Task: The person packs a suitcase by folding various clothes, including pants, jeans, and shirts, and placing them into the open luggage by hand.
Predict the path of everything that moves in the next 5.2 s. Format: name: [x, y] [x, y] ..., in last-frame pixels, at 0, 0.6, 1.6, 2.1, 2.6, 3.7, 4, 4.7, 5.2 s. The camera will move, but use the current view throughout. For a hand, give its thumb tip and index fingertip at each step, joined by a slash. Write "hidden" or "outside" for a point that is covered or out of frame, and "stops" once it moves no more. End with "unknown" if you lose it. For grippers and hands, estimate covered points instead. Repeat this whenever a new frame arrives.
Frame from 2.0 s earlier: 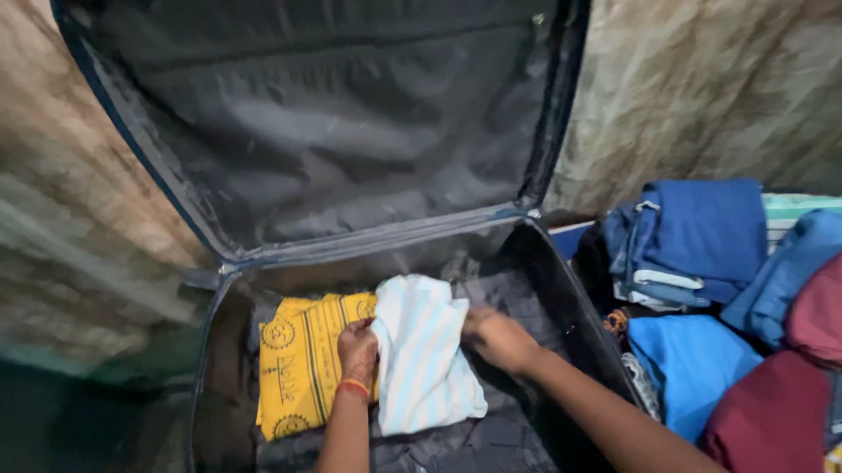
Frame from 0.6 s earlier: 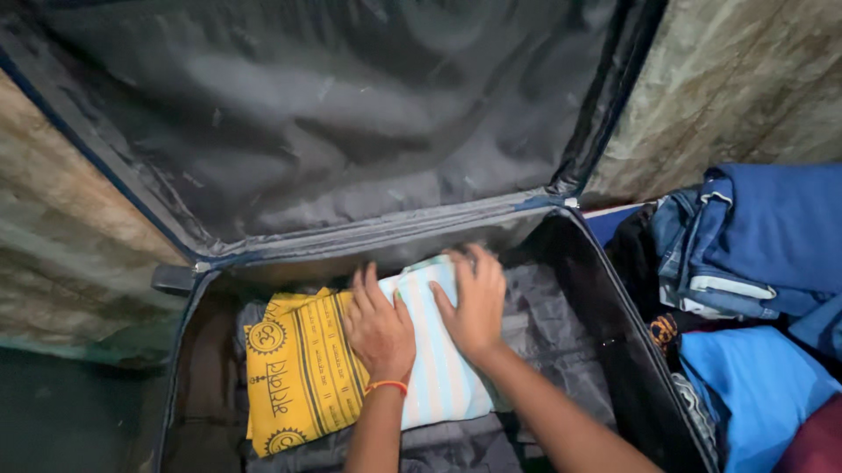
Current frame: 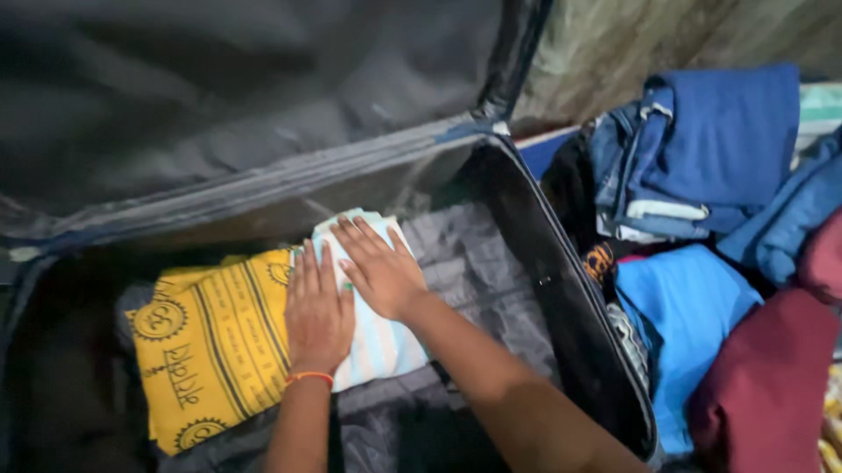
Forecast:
light blue striped shirt: [368, 313] [381, 304] [360, 310] [364, 367] stops
maroon pants: [770, 388] [770, 388] [770, 388] [770, 388] [770, 388] [770, 388] [770, 388] [770, 388] [725, 429]
left hand: [349, 286]/[325, 243] [341, 279]/[315, 246] [351, 318]/[318, 280] [344, 343]/[311, 321] [390, 427]/[292, 382] [406, 404]/[328, 363] [530, 345]/[469, 310] [760, 390]/[720, 345] [803, 405]/[748, 396]
right hand: [344, 265]/[336, 225] [377, 275]/[387, 233] [362, 325]/[363, 268] [398, 393]/[406, 328] [428, 471]/[419, 363] [493, 376]/[475, 339] [558, 361]/[532, 333] [733, 364]/[704, 320] [804, 380]/[779, 336]

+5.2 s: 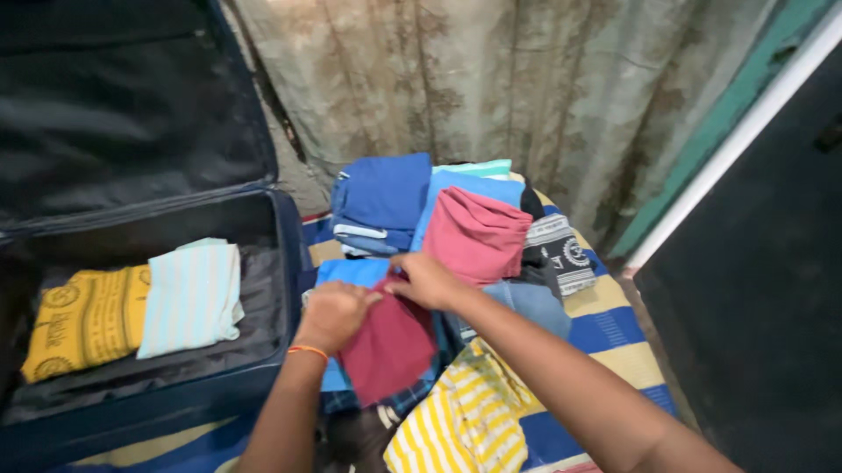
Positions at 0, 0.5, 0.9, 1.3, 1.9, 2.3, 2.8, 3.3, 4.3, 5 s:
maroon pants: [388, 344] [353, 281] [339, 254] [255, 214] [114, 258] [113, 293] [164, 269] [101, 253] [132, 296] outside
left hand: [378, 301]/[362, 302] [296, 256]/[329, 261] [335, 261]/[308, 233] [205, 214]/[225, 219] [8, 226]/[4, 204] [43, 236]/[53, 219] [138, 265]/[147, 250] outside [3, 282]/[9, 256] outside
right hand: [388, 291]/[388, 272] [371, 283]/[358, 250] [337, 208]/[328, 208] [251, 193]/[281, 144] [111, 201]/[103, 212] [96, 160]/[84, 187] [140, 83]/[108, 116] [41, 249]/[122, 182] [148, 178]/[143, 182] outside

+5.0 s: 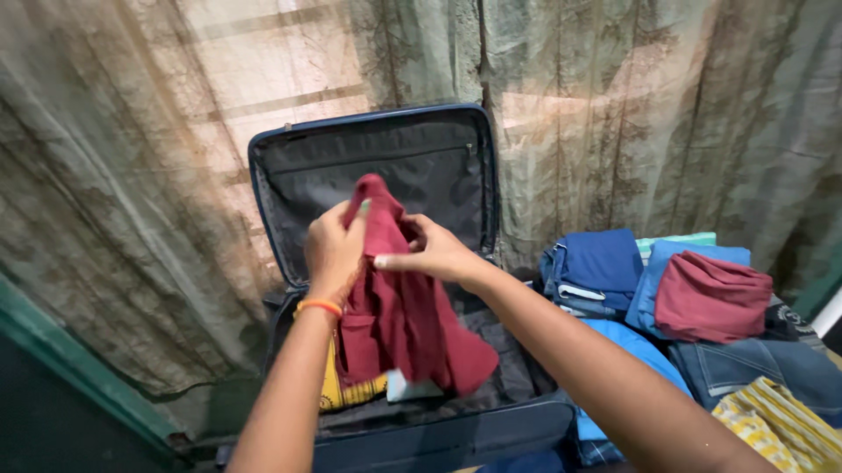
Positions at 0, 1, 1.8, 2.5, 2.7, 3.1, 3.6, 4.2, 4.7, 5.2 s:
maroon pants: [401, 302] [395, 267] [387, 295] [405, 304] [417, 298] [415, 288] [401, 293] [422, 267] [393, 247] [409, 292]
left hand: [360, 204]/[356, 206] [277, 158]/[251, 165] [315, 175]/[325, 207] [336, 158]/[364, 156] [330, 174]/[346, 161] [350, 205]/[351, 193] [347, 201]/[354, 190] [370, 189]/[358, 187] [350, 177]/[347, 179] [354, 230]/[365, 233]
right hand: [386, 254]/[402, 222] [409, 182]/[412, 168] [406, 190]/[393, 174] [390, 216]/[369, 202] [394, 200]/[380, 176] [394, 198]/[402, 173] [402, 192]/[393, 188] [409, 174]/[408, 152] [403, 241]/[393, 223] [410, 220]/[404, 210]

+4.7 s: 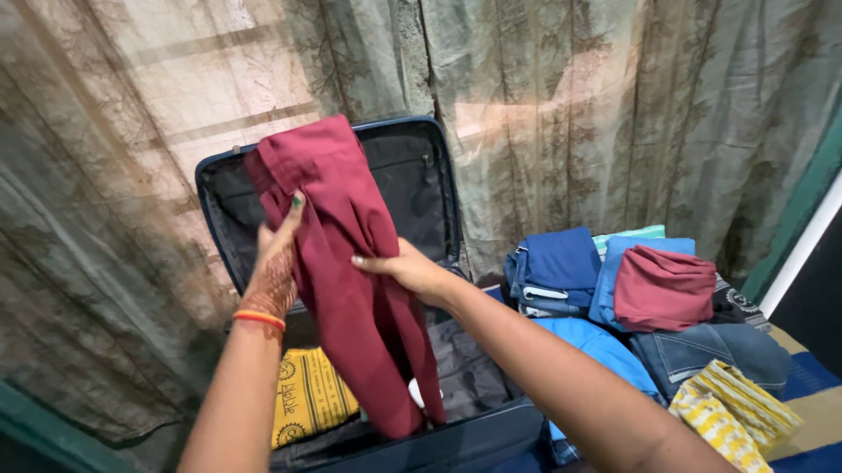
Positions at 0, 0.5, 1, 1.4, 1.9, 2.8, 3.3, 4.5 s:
maroon pants: [349, 269] [370, 313] [357, 302] [344, 284] [350, 319] [341, 296] [356, 326] [361, 330]
left hand: [297, 203]/[297, 204] [308, 256]/[321, 257] [256, 236]/[266, 236] [247, 232]/[259, 237] [214, 233]/[236, 247] [203, 246]/[227, 250] [247, 275]/[261, 280] [291, 324]/[297, 333]
right hand: [357, 263]/[347, 245] [363, 240]/[357, 231] [379, 230]/[375, 225] [404, 196]/[398, 209] [412, 204]/[394, 221] [401, 178]/[391, 186] [390, 265]/[405, 233] [422, 310]/[419, 281]

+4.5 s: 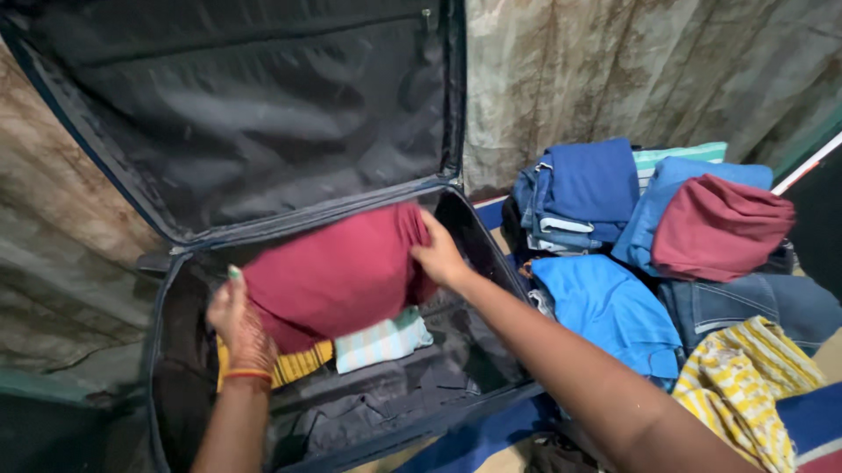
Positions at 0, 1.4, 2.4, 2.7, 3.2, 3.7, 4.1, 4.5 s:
maroon pants: [335, 276] [372, 288] [372, 299] [372, 309] [366, 307] [395, 314] [391, 313] [380, 305]
left hand: [235, 272]/[245, 282] [355, 295]/[338, 265] [356, 278]/[328, 252] [360, 278]/[335, 258] [349, 276]/[338, 283] [346, 298]/[351, 288] [361, 297]/[357, 288] [363, 305]/[339, 294]
right hand: [414, 248]/[411, 209] [346, 290]/[343, 262] [372, 306]/[401, 301] [374, 336]/[383, 336] [381, 303]/[381, 295] [419, 258]/[412, 266] [408, 279]/[410, 271] [410, 271]/[418, 263]

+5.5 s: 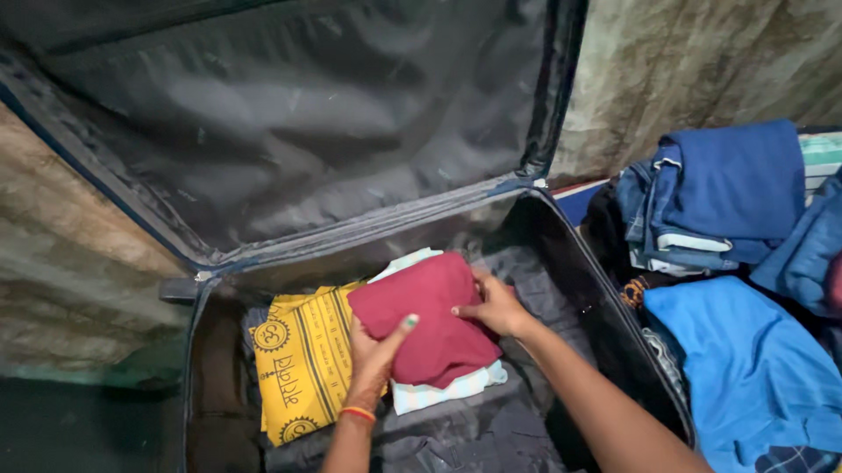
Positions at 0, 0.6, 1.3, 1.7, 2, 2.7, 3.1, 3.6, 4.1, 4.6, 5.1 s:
maroon pants: [425, 319] [442, 326] [488, 292] [487, 304] [520, 330] stops
dusty pink garment: [834, 282] [834, 282] [834, 282] [834, 282] [834, 282] [834, 282] [834, 282] [834, 282] [832, 248] outside [784, 251]
left hand: [407, 316]/[385, 300] [410, 308]/[399, 297] [477, 325]/[465, 286] [479, 348]/[463, 300] [478, 345]/[449, 301] [526, 310]/[455, 274] [493, 294]/[483, 255] outside/[784, 201] outside/[835, 208] outside outside
right hand: [453, 310]/[451, 272] [460, 292]/[463, 283] [477, 324]/[484, 279] [477, 357]/[487, 303] [475, 363]/[479, 295] [623, 341]/[567, 282] [738, 261]/[638, 249] outside outside outside outside/[817, 181]

